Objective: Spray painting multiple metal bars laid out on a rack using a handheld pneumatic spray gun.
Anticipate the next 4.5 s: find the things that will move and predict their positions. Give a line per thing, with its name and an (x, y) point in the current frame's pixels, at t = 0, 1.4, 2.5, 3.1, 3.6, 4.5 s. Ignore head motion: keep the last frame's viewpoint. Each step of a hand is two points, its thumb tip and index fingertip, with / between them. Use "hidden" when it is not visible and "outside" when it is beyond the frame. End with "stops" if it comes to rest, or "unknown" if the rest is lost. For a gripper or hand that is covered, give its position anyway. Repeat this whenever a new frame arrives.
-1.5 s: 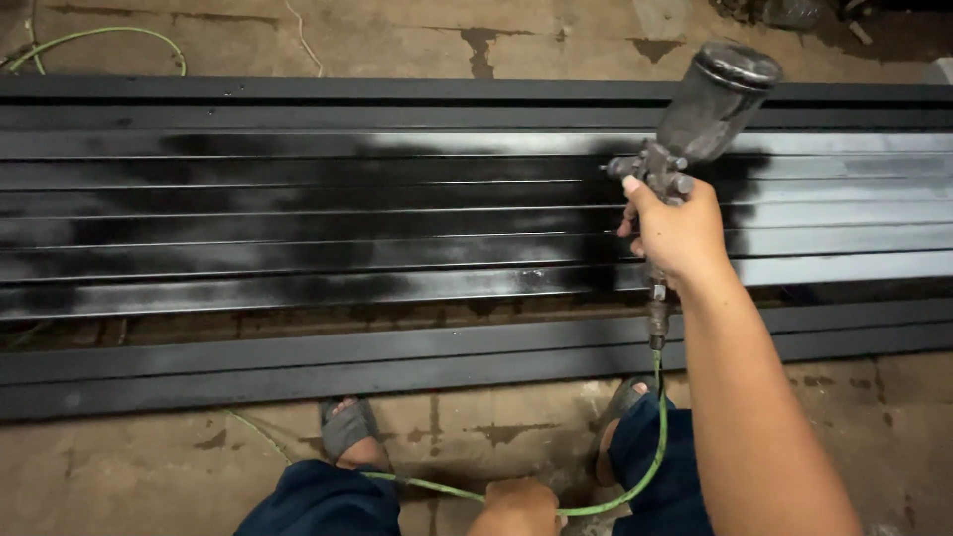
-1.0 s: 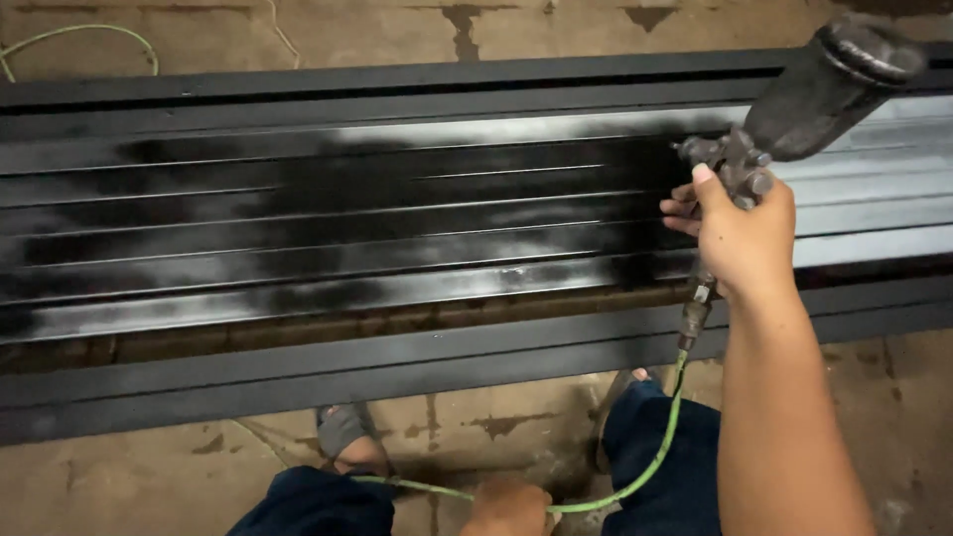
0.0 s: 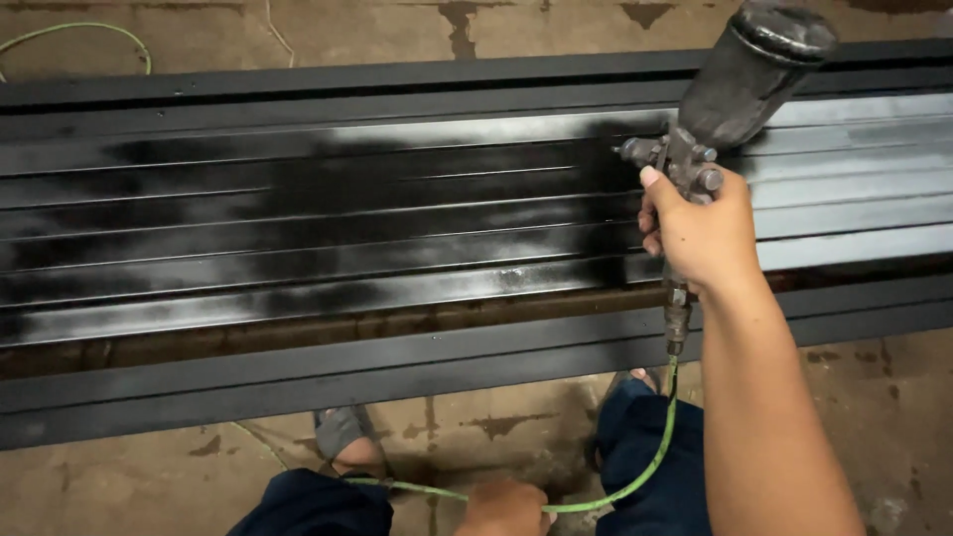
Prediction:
metal spray gun with paint cup: (688, 156) (571, 155) (462, 150) (379, 138) (440, 133) (564, 144)
green air hose: (563, 508) (555, 512) (549, 513) (546, 503) (556, 499) (586, 502)
left hand: (557, 521)/(534, 532) (543, 528)/outside (529, 524)/outside (543, 528)/outside (545, 519)/(533, 531) (574, 523)/(556, 516)
right hand: (647, 170)/(648, 196) (539, 177)/(552, 206) (435, 172)/(426, 175) (360, 165)/(373, 181) (418, 166)/(431, 181) (535, 169)/(548, 189)

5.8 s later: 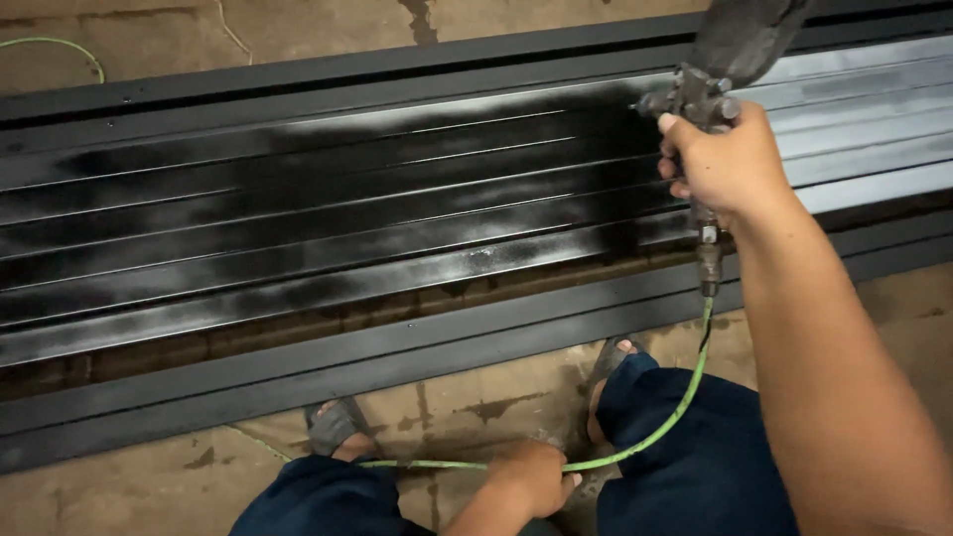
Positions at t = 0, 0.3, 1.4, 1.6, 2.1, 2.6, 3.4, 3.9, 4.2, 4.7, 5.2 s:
metal spray gun with paint cup: (703, 92) (749, 91) (778, 89) (788, 87) (818, 85) (799, 88) (793, 79) (818, 64) (801, 64) (776, 62) (752, 69)
green air hose: (578, 466) (582, 462) (591, 445) (592, 445) (592, 441) (594, 443) (592, 440) (595, 432) (595, 434) (592, 436) (590, 444)
left hand: (582, 480)/(551, 491) (586, 473)/(559, 480) (600, 468)/(574, 460) (601, 467)/(575, 460) (600, 465)/(575, 457) (602, 468)/(577, 457) (600, 465)/(574, 458) (601, 458)/(579, 444) (603, 462)/(577, 453) (603, 465)/(577, 452) (600, 471)/(572, 458)
right hand: (664, 118)/(682, 124) (709, 115)/(732, 115) (734, 104)/(744, 121) (745, 107)/(763, 117) (779, 104)/(805, 105) (754, 106)/(762, 121) (752, 98)/(769, 109) (777, 82)/(783, 93) (759, 84)/(774, 93) (732, 83)/(739, 101) (711, 92)/(716, 112)

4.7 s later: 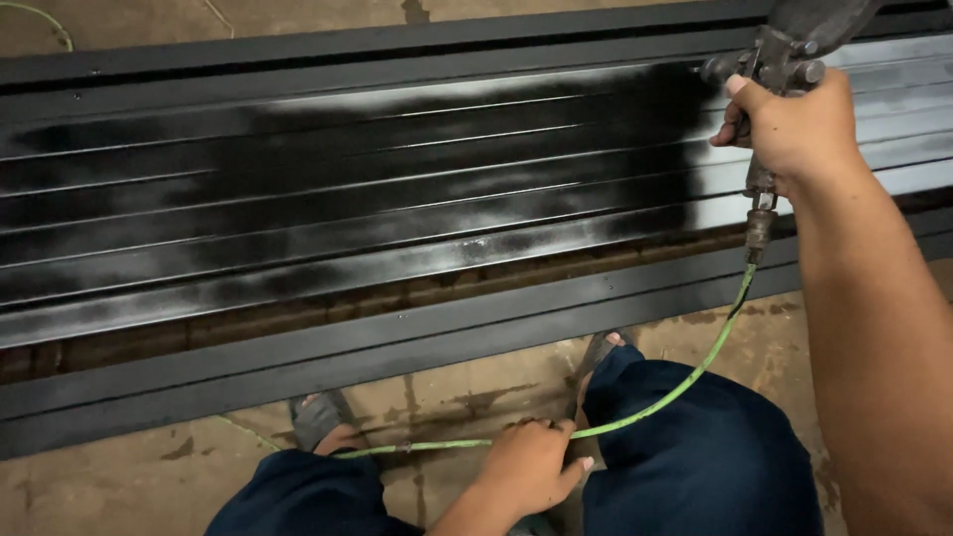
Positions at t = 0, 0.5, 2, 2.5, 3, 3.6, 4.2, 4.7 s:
metal spray gun with paint cup: (779, 60) (755, 67) (720, 63) (696, 83) (645, 92) (606, 100) (641, 95) (567, 107)
green air hose: (582, 433) (580, 441) (577, 446) (562, 460) (557, 463) (554, 465) (554, 465) (548, 470)
left hand: (593, 462)/(567, 449) (590, 468)/(562, 454) (586, 477)/(557, 463) (565, 484)/(540, 492) (561, 486)/(538, 487) (564, 488)/(534, 494) (560, 486)/(534, 489) (555, 489)/(529, 487)
right hand: (733, 80)/(739, 99) (712, 88)/(717, 110) (683, 84)/(680, 92) (661, 96)/(656, 128) (613, 114)/(612, 158) (574, 118)/(574, 139) (610, 112)/(607, 135) (540, 125)/(541, 147)

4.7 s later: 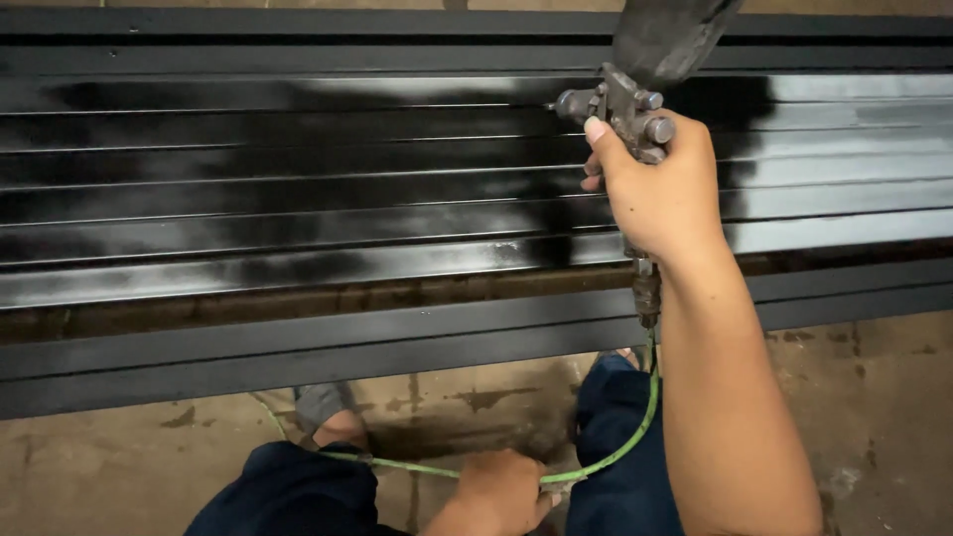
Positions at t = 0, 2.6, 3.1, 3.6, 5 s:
metal spray gun with paint cup: (628, 107) (446, 62) (393, 45) (504, 55) (448, 60)
green air hose: (554, 478) (578, 463) (568, 468) (555, 475) (557, 473)
left hand: (560, 498)/(533, 493) outside unknown
right hand: (597, 124)/(594, 147) (418, 89)/(430, 123) (372, 77)/(386, 95) (478, 83)/(483, 107) (417, 88)/(433, 116)

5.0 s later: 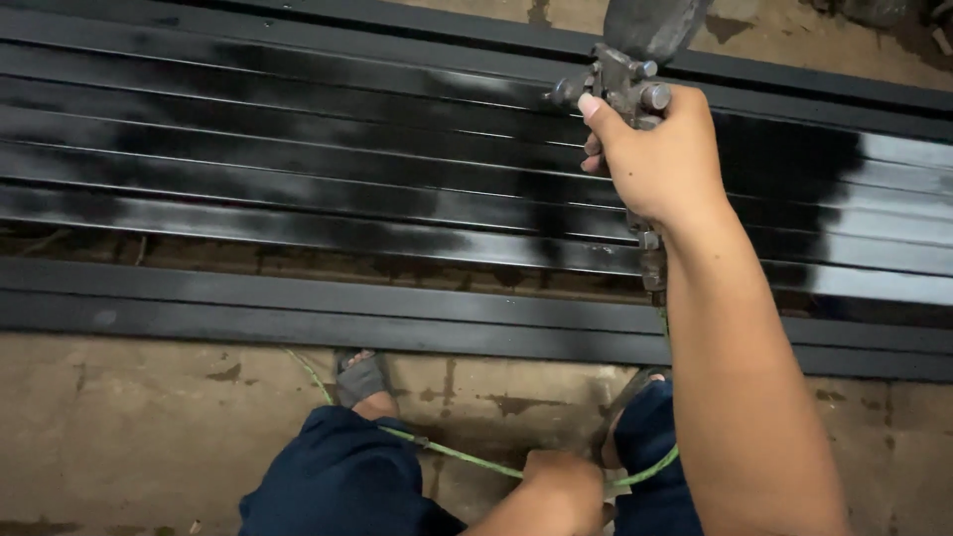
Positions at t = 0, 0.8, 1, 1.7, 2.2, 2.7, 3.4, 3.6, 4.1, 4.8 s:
metal spray gun with paint cup: (625, 80) (561, 60) (579, 60) (661, 87) (837, 134) (895, 143) (803, 118) (811, 117) (868, 139) (606, 51)
left hand: (622, 511)/(592, 495) (601, 511)/(595, 498) (615, 508)/(589, 504) (618, 519)/(580, 514) (619, 516)/(582, 508) (625, 517)/(583, 509) (628, 515)/(585, 512) (625, 513)/(587, 508) (626, 514)/(585, 505) (624, 507)/(586, 498)
right hand: (590, 100)/(595, 127) (529, 81)/(532, 100) (547, 80)/(554, 98) (628, 103)/(628, 122) (789, 144)/(788, 162) (840, 150)/(841, 169) (759, 130)/(755, 149) (769, 126)/(783, 145) (825, 144)/(819, 160) (577, 73)/(583, 93)

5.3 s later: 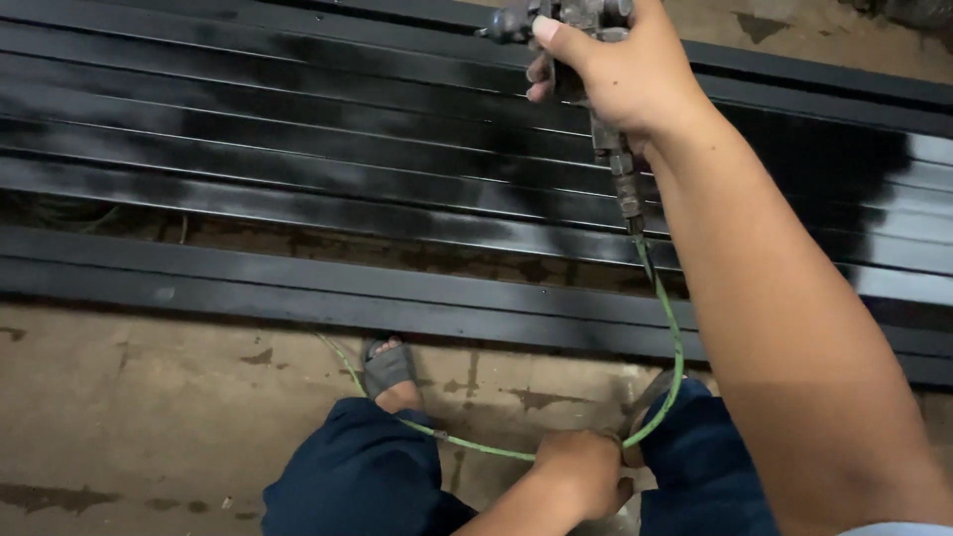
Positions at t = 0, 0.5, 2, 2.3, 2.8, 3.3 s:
metal spray gun with paint cup: (581, 18) (615, 32) (792, 328) outside outside outside
green air hose: (628, 442) (630, 459) outside outside outside outside
left hand: (636, 487)/(608, 468) (643, 492)/(611, 479) outside/(551, 532) outside/(552, 526) outside/(562, 512) (611, 531)/(597, 516)
right hand: (548, 29)/(569, 4) (586, 57)/(592, 63) (746, 333)/(738, 362) (920, 410)/(888, 399) outside outside

